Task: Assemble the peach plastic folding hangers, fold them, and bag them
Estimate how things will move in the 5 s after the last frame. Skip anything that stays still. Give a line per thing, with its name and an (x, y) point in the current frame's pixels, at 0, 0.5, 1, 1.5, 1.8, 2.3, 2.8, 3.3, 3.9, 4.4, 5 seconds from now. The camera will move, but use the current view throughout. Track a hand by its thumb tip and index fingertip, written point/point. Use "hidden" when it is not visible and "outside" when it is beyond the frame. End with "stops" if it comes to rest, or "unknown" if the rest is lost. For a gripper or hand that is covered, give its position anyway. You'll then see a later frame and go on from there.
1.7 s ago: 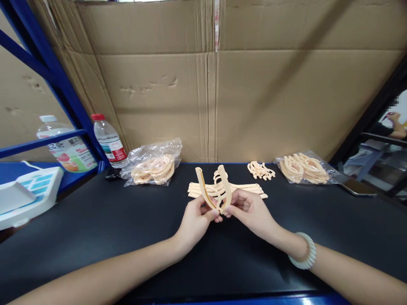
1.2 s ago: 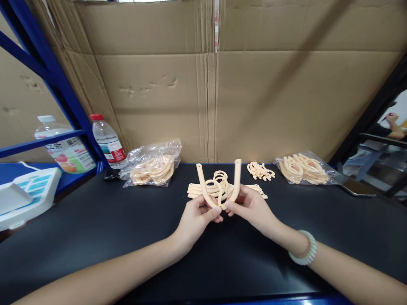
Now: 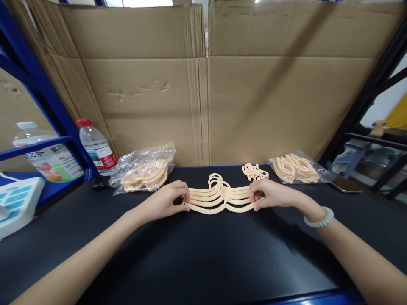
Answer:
peach folding hanger: (225, 205) (222, 202) (222, 199) (219, 187) stops
peach folding hanger: (223, 199) (223, 199) (220, 194) (217, 183) stops
peach folding hanger: (221, 194) (221, 194) (218, 189) (216, 180) stops
left hand: (192, 207)/(186, 206) (190, 207)/(191, 206) (220, 239)/(215, 200) (215, 216)/(210, 187) stops
right hand: (254, 208)/(254, 206) (252, 207)/(252, 202) (231, 205)/(229, 188) (223, 191)/(225, 177) (223, 191)/(224, 177) (223, 191)/(225, 177) (223, 191)/(226, 176) (225, 193)/(223, 178) (226, 193)/(222, 179) (226, 194)/(221, 180) (228, 194)/(221, 183)

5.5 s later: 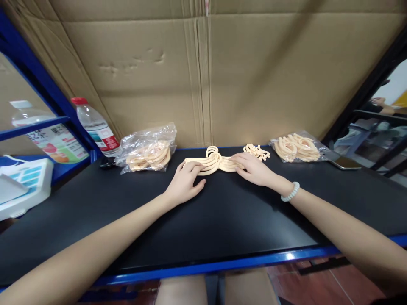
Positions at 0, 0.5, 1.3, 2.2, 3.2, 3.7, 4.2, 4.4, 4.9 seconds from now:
peach folding hanger: (218, 167) (218, 167) (217, 166) (214, 158) (211, 160) (212, 161) (208, 156) (207, 155) (211, 178)
small peach plastic hook clip: hidden hidden (257, 152) (242, 142) (247, 154) (248, 154) (251, 152) (252, 150) (259, 171)
left hand: (204, 180)/(207, 170) (194, 173)/(199, 168) (195, 175)/(201, 172) (191, 167)/(197, 167) (189, 167)/(195, 168) (189, 168)/(196, 168) (194, 169)/(196, 168) (187, 164)/(190, 166) (190, 179)/(189, 183)
right hand: (237, 167)/(229, 162) (262, 150)/(257, 150) (257, 152)/(253, 153) (249, 146)/(248, 147) (242, 158)/(242, 160) (240, 161)/(245, 162) (241, 159)/(247, 160) (250, 150)/(249, 151) (262, 170)/(262, 169)

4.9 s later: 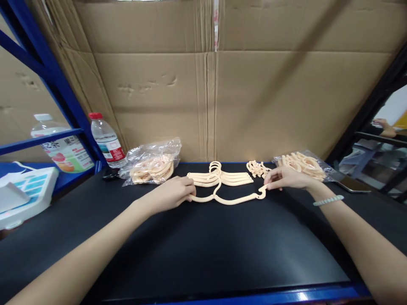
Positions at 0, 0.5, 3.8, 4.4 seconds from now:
peach folding hanger: (215, 196) (219, 201) stops
small peach plastic hook clip: (264, 190) (277, 203) stops
left hand: (193, 195)/(191, 200) (196, 200)/(194, 205) outside (195, 188)/(197, 189)
right hand: (267, 189)/(267, 189) (279, 204)/(279, 202) (251, 181)/(247, 181) (246, 182)/(246, 184)

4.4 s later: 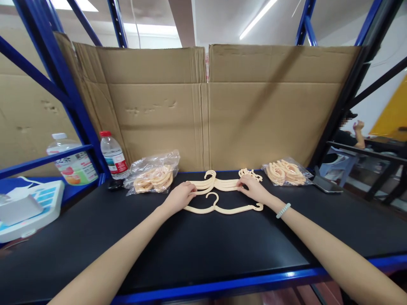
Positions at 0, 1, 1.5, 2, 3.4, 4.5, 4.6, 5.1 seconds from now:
peach folding hanger: (214, 186) (211, 173) (211, 173) (214, 179) (209, 182) (213, 186) stops
small peach plastic hook clip: hidden hidden (250, 175) (254, 168) (248, 175) (246, 181) stops
left hand: (194, 194)/(195, 195) (191, 186)/(196, 184) (194, 188)/(199, 185) (193, 194)/(198, 190) stops
right hand: (238, 187)/(238, 189) (255, 179)/(244, 174) (251, 177)/(247, 180) (265, 163)/(262, 164) (243, 180)/(247, 182) (241, 183)/(245, 185) (241, 183)/(245, 186) (238, 183)/(243, 185)

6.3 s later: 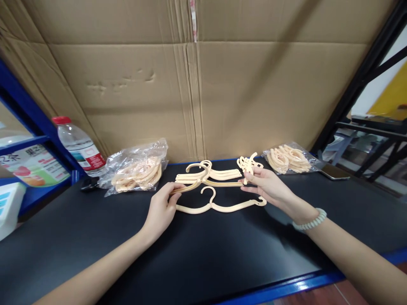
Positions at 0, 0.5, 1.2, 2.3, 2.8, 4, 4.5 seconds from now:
peach folding hanger: (205, 179) (206, 182) (207, 184) (205, 182) (207, 214) (212, 209) (211, 200)
small peach plastic hook clip: (249, 168) (248, 170) (246, 174) (257, 166) (262, 205) hidden hidden
left hand: (179, 192)/(184, 190) (180, 192)/(185, 189) (179, 192)/(184, 189) (178, 196)/(182, 196) (179, 213)/(180, 219) (185, 214)/(192, 213) (186, 207)/(194, 205)
right hand: (244, 173)/(245, 177) (241, 175)/(246, 180) (240, 178)/(244, 181) (259, 162)/(258, 165) (266, 202)/(265, 200) (247, 216)/(240, 203) (242, 206)/(241, 201)

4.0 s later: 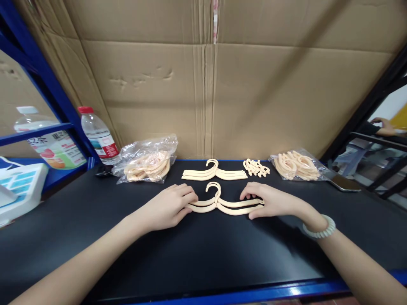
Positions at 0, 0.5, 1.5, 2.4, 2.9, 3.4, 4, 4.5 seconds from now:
peach folding hanger: (217, 205) (216, 197) stops
peach folding hanger: (215, 174) (215, 174) (215, 174) (215, 174) (215, 173) (216, 170) (221, 155) (213, 167)
left hand: (192, 206)/(198, 206) (193, 200)/(199, 200) (189, 188)/(192, 186) (185, 187)/(189, 185) (185, 186)/(189, 184) (185, 187)/(190, 186) (188, 184)/(189, 171) (188, 185)/(191, 186)
right hand: (250, 216)/(244, 202) (246, 206)/(246, 200) (261, 167)/(260, 169) (249, 177)/(247, 177) (243, 178)/(244, 180) (248, 173)/(254, 173) (259, 165)/(262, 169) (265, 161)/(263, 166)

